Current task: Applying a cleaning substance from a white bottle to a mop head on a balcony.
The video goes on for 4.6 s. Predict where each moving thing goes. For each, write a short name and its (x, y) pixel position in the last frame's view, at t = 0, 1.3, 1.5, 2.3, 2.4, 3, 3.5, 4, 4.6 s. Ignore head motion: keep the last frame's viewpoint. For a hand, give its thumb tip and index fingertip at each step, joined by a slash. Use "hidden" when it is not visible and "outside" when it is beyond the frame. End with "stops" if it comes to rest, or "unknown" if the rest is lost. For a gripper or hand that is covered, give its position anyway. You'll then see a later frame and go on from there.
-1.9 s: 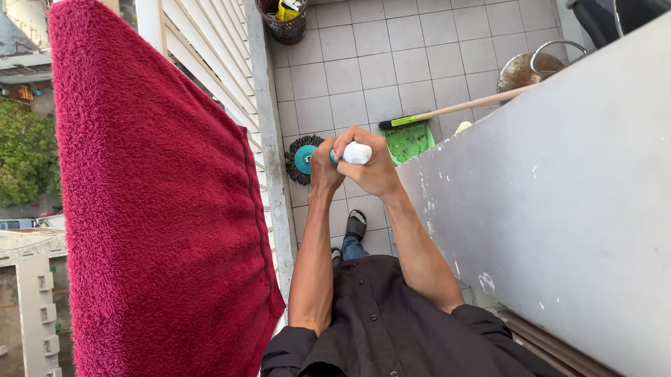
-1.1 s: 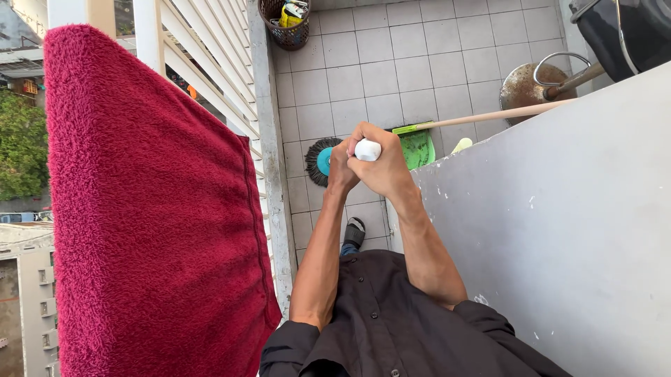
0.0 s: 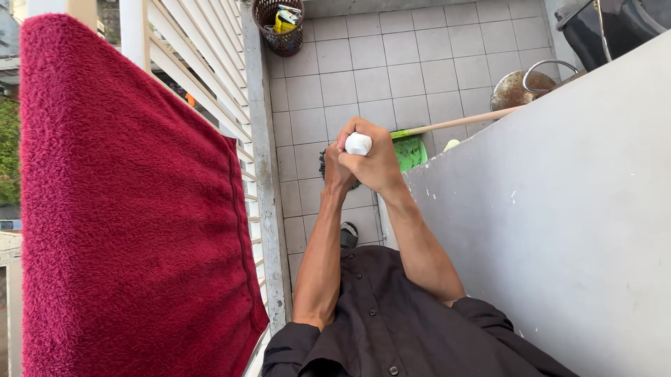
spin mop with teal head and white-tipped handle: (356, 145) (354, 147) (365, 143) (367, 147) (362, 143) (326, 110) (305, 86) (307, 81) (322, 81)
left hand: (365, 147)/(359, 144) (355, 153)/(349, 145) (366, 150)/(362, 142) (375, 150)/(370, 147) (370, 146)/(366, 141) (336, 118)/(331, 113) (313, 98)/(307, 93) (314, 95)/(308, 87) (330, 94)/(329, 88)
right hand: (346, 153)/(345, 147) (342, 155)/(343, 150) (354, 152)/(354, 145) (357, 154)/(354, 149) (351, 150)/(350, 145) (311, 114)/(310, 106) (287, 93)/(286, 81) (284, 79)/(286, 73) (301, 77)/(300, 69)

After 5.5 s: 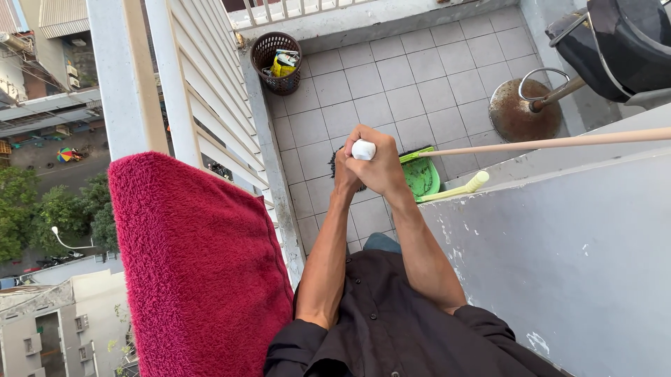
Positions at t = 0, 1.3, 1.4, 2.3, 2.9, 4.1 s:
spin mop with teal head and white-tipped handle: (362, 151) (351, 153) (355, 151) (383, 137) (393, 130) (363, 110)
left hand: (372, 153)/(367, 151) (349, 157)/(341, 145) (353, 155)/(344, 147) (385, 140)/(380, 136) (400, 135)/(392, 134) (361, 119)/(356, 116)
right hand: (352, 157)/(351, 152) (340, 163)/(339, 151) (343, 159)/(340, 145) (378, 140)/(378, 135) (390, 131)/(392, 126) (357, 117)/(357, 108)

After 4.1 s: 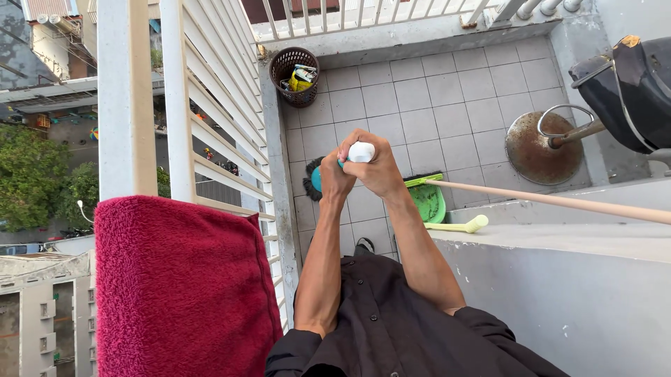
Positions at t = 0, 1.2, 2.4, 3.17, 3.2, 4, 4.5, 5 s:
left hand: (359, 157)/(355, 153) (375, 158)/(372, 151) (370, 158)/(364, 158) (355, 159)/(349, 154) (355, 159)/(348, 155) (370, 157)/(367, 155) (380, 158)/(375, 152) (375, 158)/(368, 152)

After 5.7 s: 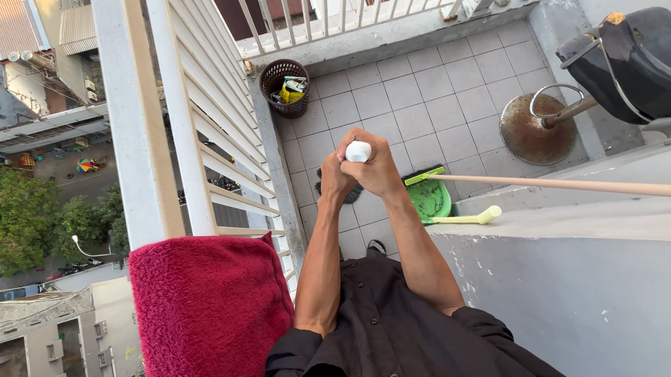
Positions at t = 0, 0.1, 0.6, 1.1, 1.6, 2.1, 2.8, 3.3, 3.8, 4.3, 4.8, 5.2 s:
spin mop with teal head and white-tipped handle: (356, 152) (356, 149) (347, 150) (356, 147) (377, 138) (395, 130) (401, 131) (393, 130) (389, 130) (383, 125) (396, 125) (394, 128)
left hand: (362, 159)/(357, 155) (354, 160)/(352, 152) (343, 161)/(339, 153) (350, 154)/(343, 150) (371, 147)/(364, 145) (396, 136)/(390, 131) (404, 137)/(397, 134) (391, 135)/(386, 134) (380, 141)/(371, 139) (370, 138)/(361, 140) (381, 139)/(375, 139) (387, 138)/(384, 130)
right hand: (347, 163)/(345, 158) (344, 161)/(344, 154) (329, 160)/(331, 153) (340, 156)/(339, 148) (364, 145)/(366, 139) (390, 135)/(386, 130) (399, 133)/(396, 128) (391, 137)/(390, 129) (381, 142)/(382, 131) (374, 135)/(375, 127) (383, 130)/(385, 125) (384, 132)/(384, 127)

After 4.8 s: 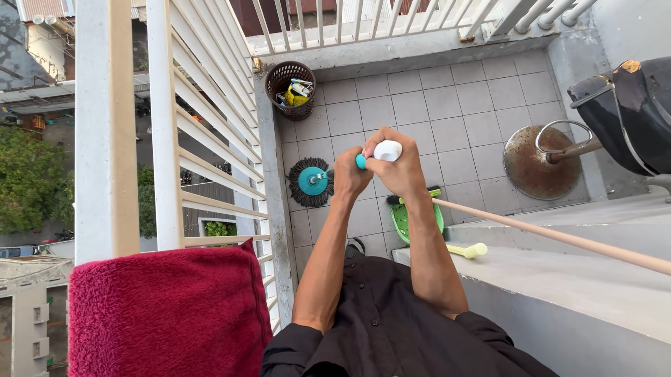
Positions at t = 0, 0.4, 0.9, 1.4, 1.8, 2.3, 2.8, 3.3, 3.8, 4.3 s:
spin mop with teal head and white-tipped handle: (385, 151) (382, 154) (356, 152) (336, 152) (333, 144) (333, 140) (334, 146) (350, 148) (371, 143) (373, 136)
left hand: (371, 161)/(364, 160) (377, 161)/(375, 153) (367, 158)/(361, 154) (351, 156)/(345, 156) (339, 151)/(337, 144) (330, 150)/(326, 146) (332, 155)/(325, 154) (346, 157)/(341, 151) (366, 152)/(365, 146) (383, 147)/(377, 145)
right hand: (367, 158)/(370, 153) (368, 160)/(368, 156) (344, 155)/(341, 152) (319, 158)/(317, 152) (316, 153)/(314, 144) (310, 150)/(311, 140) (310, 154)/(311, 146) (328, 151)/(329, 147) (355, 145)/(355, 141) (364, 138)/(363, 132)

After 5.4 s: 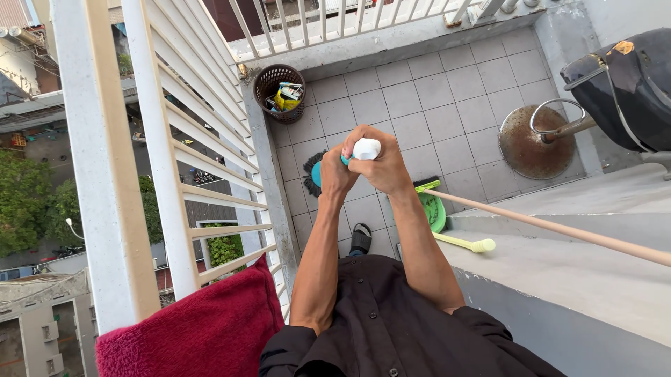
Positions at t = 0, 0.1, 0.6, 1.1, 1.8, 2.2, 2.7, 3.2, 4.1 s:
spin mop with teal head and white-tipped handle: (363, 150) (364, 150) (360, 151) (378, 146) (391, 142) (402, 146) (398, 149) (389, 148) (375, 153)
left hand: (362, 157)/(355, 152) (359, 159)/(351, 154) (352, 160)/(341, 159) (363, 156)/(358, 153) (389, 150)/(384, 146) (408, 150)/(399, 148) (403, 152)/(395, 150) (389, 152)/(383, 152) (363, 160)/(354, 158)
right hand: (352, 162)/(351, 154) (351, 163)/(348, 154) (345, 166)/(344, 157) (363, 157)/(363, 149) (383, 149)/(383, 143) (398, 152)/(397, 147) (396, 157)/(395, 152) (387, 161)/(385, 156) (366, 172)/(368, 162)

